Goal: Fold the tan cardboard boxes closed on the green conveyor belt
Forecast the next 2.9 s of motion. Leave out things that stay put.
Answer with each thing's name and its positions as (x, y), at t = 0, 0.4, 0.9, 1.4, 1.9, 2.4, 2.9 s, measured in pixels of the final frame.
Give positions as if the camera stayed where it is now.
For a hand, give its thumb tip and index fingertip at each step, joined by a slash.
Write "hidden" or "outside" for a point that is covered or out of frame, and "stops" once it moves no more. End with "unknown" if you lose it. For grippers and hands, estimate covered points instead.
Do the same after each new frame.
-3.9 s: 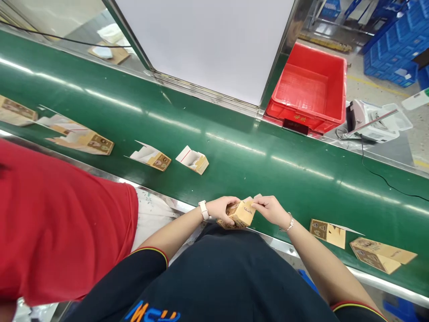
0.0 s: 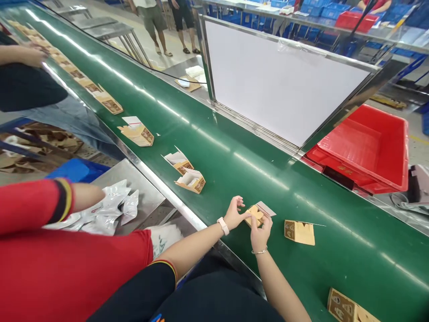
tan cardboard box: (258, 216) (263, 222) (272, 234) (250, 215) stops
tan cardboard box: (191, 182) (191, 182) (191, 182) (192, 182) (208, 190) (193, 178) (193, 178)
tan cardboard box: (178, 162) (178, 162) (178, 162) (178, 162) (178, 162) (177, 159) (195, 172)
left hand: (250, 215)/(246, 202) (262, 225)/(261, 215) (251, 220)/(249, 215) (210, 204)/(217, 199) (226, 204)/(224, 196) (209, 196)/(214, 187) (225, 187)/(224, 184)
right hand: (255, 216)/(254, 216) (264, 223)/(270, 225) (278, 225)/(286, 227) (216, 205)/(213, 201) (232, 202)/(238, 203) (208, 200)/(221, 187) (229, 192)/(235, 191)

